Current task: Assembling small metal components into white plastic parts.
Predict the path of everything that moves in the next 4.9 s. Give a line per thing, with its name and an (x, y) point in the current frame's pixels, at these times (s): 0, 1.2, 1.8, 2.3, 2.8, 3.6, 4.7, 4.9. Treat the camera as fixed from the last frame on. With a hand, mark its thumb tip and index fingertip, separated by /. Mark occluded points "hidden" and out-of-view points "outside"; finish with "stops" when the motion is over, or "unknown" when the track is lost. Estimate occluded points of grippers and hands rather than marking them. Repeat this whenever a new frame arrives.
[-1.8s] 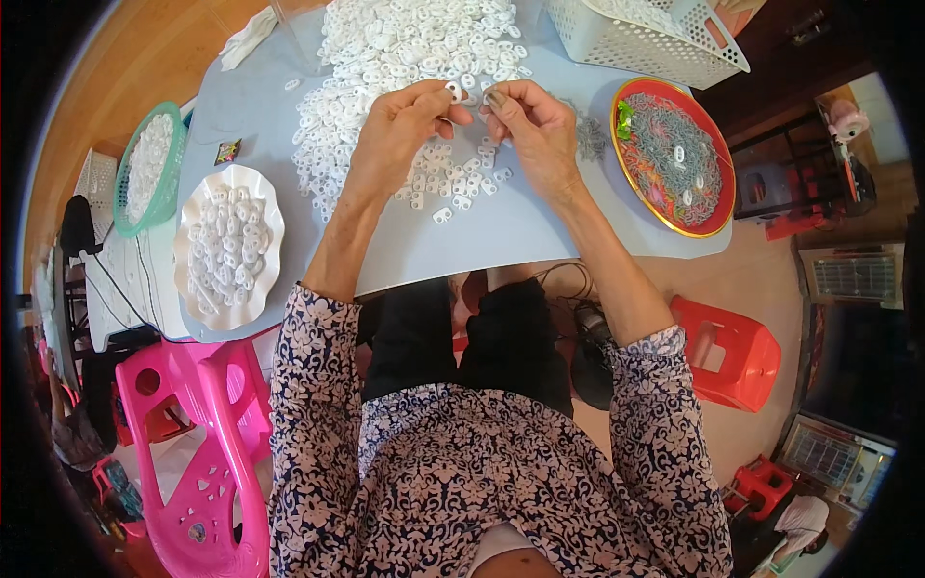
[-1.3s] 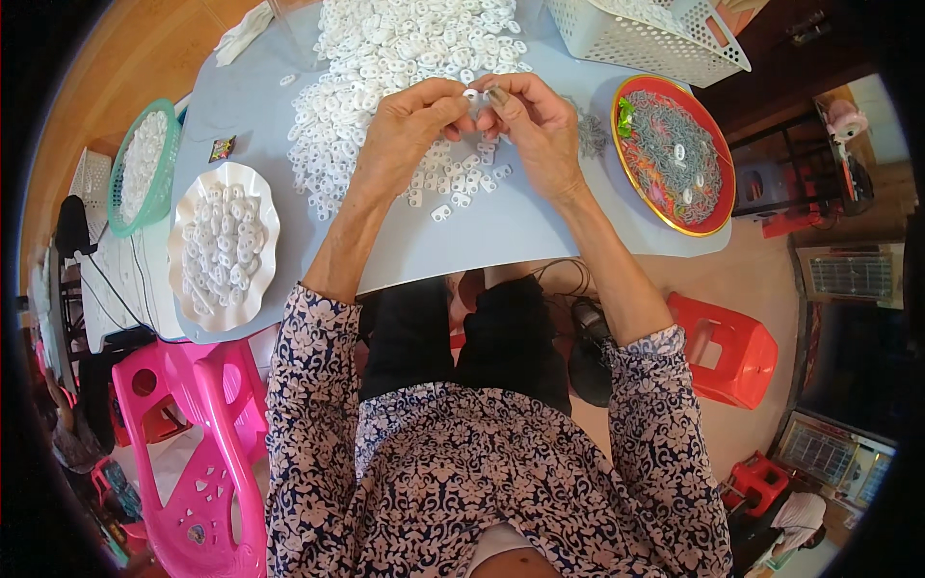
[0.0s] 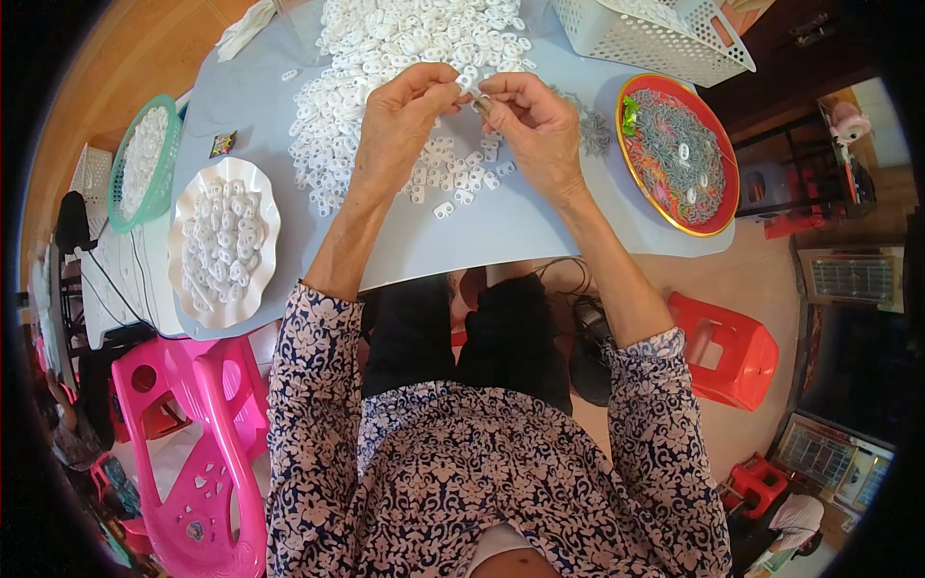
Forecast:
white plastic two-hole cap: (464, 87) (471, 100) (478, 106) (483, 109) (480, 97) hidden hidden hidden
left hand: (454, 88)/(459, 77) (460, 88)/(463, 112) (465, 92)/(467, 117) (469, 97)/(470, 127) (467, 96)/(467, 120) (434, 83)/(448, 95) (435, 78)/(451, 88) (444, 92)/(449, 98)
right hand: (484, 106)/(481, 89) (470, 121)/(470, 90) (465, 121)/(477, 100) (469, 120)/(482, 105) (484, 103)/(480, 96) outside (461, 72)/(461, 74) (485, 87)/(483, 84)

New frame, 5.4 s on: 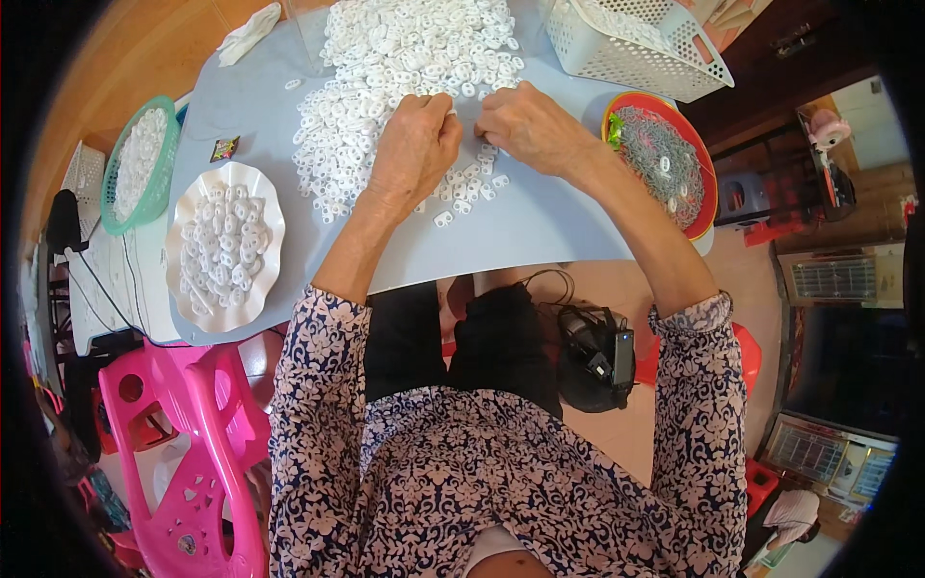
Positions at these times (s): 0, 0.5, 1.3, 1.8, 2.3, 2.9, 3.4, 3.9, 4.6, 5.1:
small metal pin: hidden (509, 105) (498, 109) (489, 112) (494, 113) (503, 106) (507, 102) (505, 110) (513, 99) (512, 100)
left hand: (449, 120)/(443, 123) (466, 124)/(469, 111) (474, 127)/(471, 120) (475, 130)/(475, 123) (475, 124)/(475, 119) (471, 126)/(475, 121) (491, 103)/(496, 102) (493, 114)/(497, 105) (498, 113)/(503, 123) (500, 110)/(506, 119)
right hand: (489, 133)/(489, 129) (514, 115)/(510, 106) (507, 118)/(504, 107) (501, 123)/(500, 109) (505, 123)/(502, 113) (512, 116)/(508, 107) (512, 115)/(509, 101) (508, 121)/(505, 112) (520, 108)/(516, 92) (520, 108)/(518, 93)

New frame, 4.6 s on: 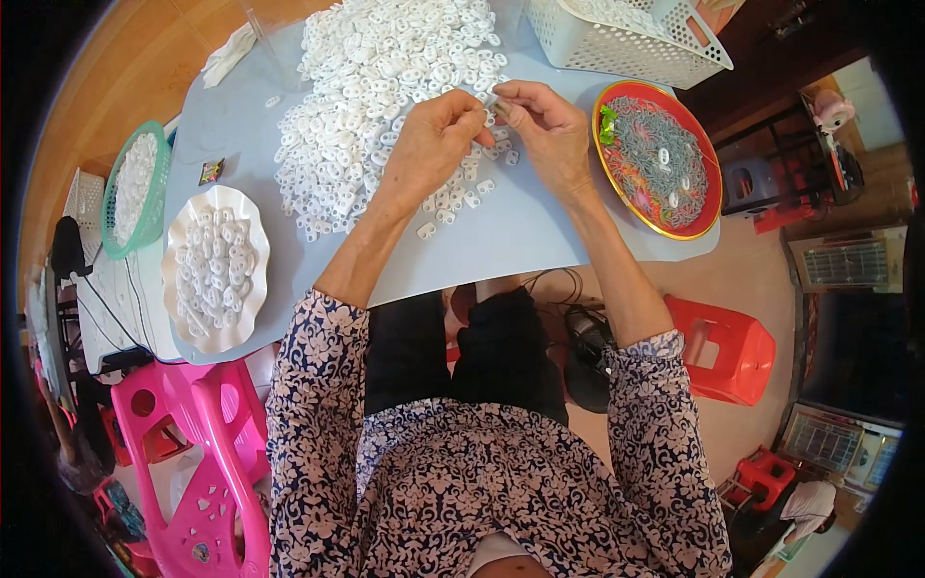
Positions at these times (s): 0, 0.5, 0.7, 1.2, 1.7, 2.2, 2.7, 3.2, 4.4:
left hand: (478, 114)/(486, 124) (480, 111)/(489, 119) (481, 111)/(490, 119) (484, 111)/(493, 122) (487, 119)/(495, 127) (486, 122)/(491, 130) (486, 116)/(493, 121) (455, 115)/(460, 113) (452, 124)/(454, 119)
right hand: (503, 107)/(497, 90) (503, 107)/(499, 91) (505, 105)/(501, 90) (505, 107)/(498, 101) (502, 106)/(503, 115) (501, 108)/(500, 117) (503, 105)/(499, 111) (498, 104)/(495, 108) (487, 120)/(477, 109)

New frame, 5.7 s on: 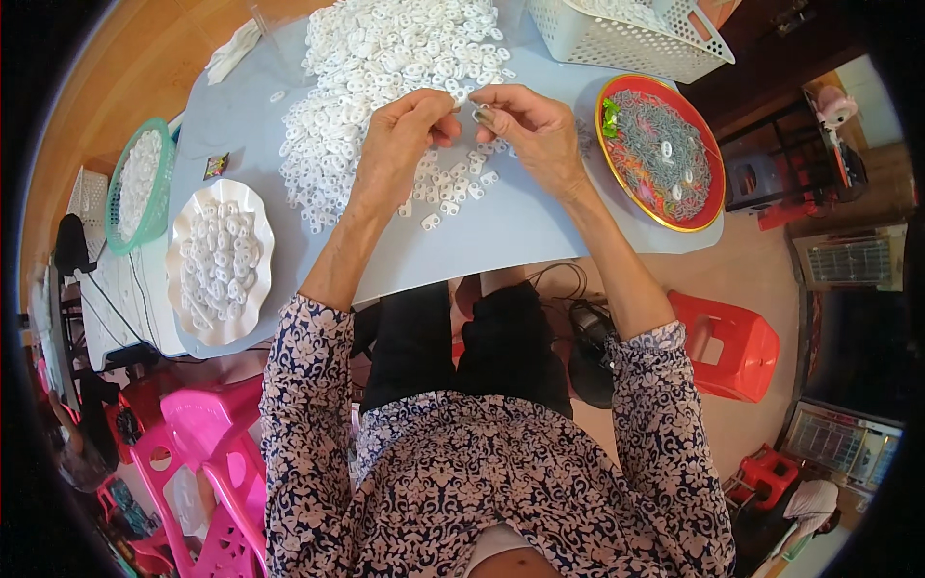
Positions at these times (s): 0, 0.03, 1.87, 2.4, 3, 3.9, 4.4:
white plastic two-hole cap: (458, 100) (457, 100) (471, 115) (476, 123) (473, 116) hidden hidden
left hand: (442, 100)/(458, 111) (441, 100)/(457, 111) (456, 105)/(461, 121) (462, 113)/(459, 133) (460, 115)/(462, 133) (398, 79)/(422, 90) (414, 84)/(435, 96)
right hand: (484, 114)/(474, 99) (483, 115)/(474, 100) (469, 136)/(468, 102) (473, 137)/(480, 119) (474, 126)/(469, 115) (481, 88)/(475, 79) (477, 98)/(469, 89)

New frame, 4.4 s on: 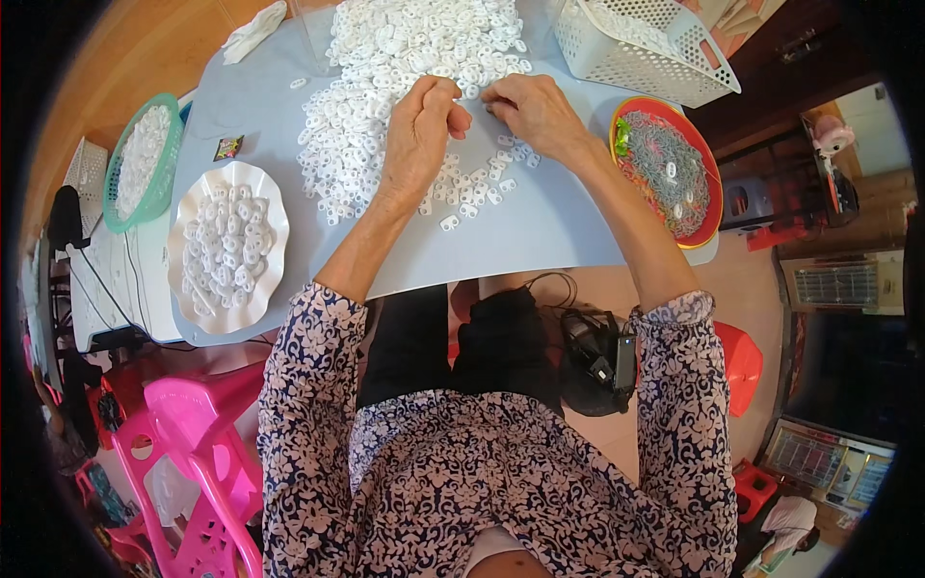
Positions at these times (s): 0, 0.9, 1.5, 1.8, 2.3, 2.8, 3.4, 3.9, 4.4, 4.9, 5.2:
white plastic oval piece: hidden (473, 90) (499, 274) hidden hidden hidden hidden hidden hidden hidden hidden
left hand: (445, 86)/(461, 100) (468, 103)/(471, 110) (449, 94)/(463, 99) (449, 93)/(460, 100) (443, 79)/(458, 95) (432, 84)/(443, 89) (436, 86)/(446, 94) (472, 94)/(479, 107) (466, 88)/(475, 101) (490, 97)/(497, 111) (476, 104)/(482, 113)
right hand: (497, 106)/(490, 96) (483, 92)/(472, 80) (488, 93)/(485, 97) (498, 157)/(501, 162) (483, 349)/(475, 336) (483, 219)/(474, 208) (463, 189)/(471, 182) (495, 100)/(490, 120) (494, 171)/(495, 187) (433, 334)/(439, 328) (432, 361)/(437, 358)

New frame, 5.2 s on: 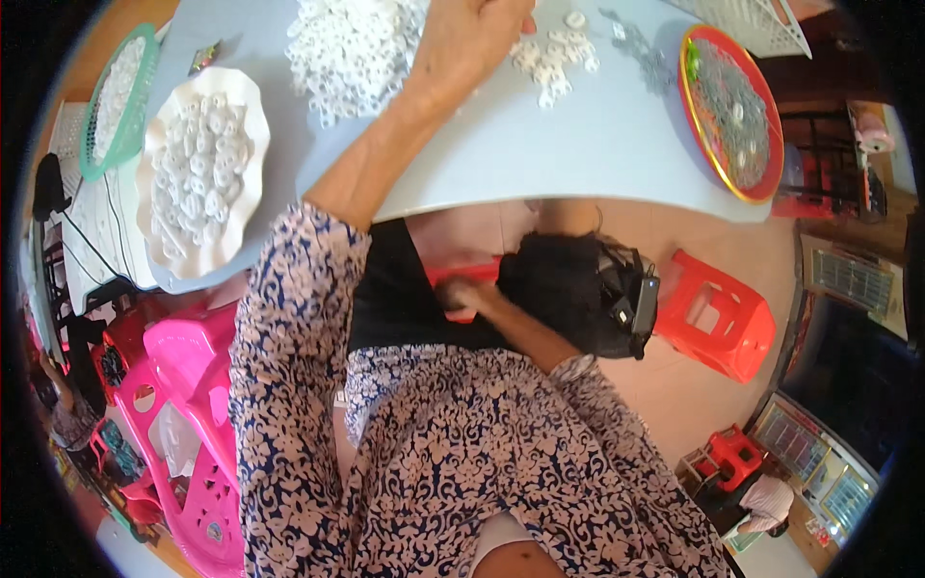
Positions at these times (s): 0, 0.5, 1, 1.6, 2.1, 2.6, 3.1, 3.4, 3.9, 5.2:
white plastic two-hole cap: hidden (539, 55) outside (537, 33) (516, 59) (535, 55) (539, 57) (510, 60) (478, 37) (493, 52)
left hand: outside/(534, 12) (529, 68)/(538, 38) (503, 10)/(513, 4) (534, 45)/(544, 49) (511, 69)/(523, 67) (513, 36)/(539, 69) (539, 65)/(556, 74) (505, 66)/(525, 69) (462, 39)/(488, 41) (475, 55)/(503, 53)
right hand: (445, 291)/(450, 287) (409, 219)/(417, 219) (440, 252)/(450, 256) (594, 131)/(583, 117) (540, 65)/(535, 65) (554, 59)/(552, 47) (565, 59)/(562, 65) (608, 9)/(604, 7) (528, 17)/(519, 10) (570, 11)/(565, 2)

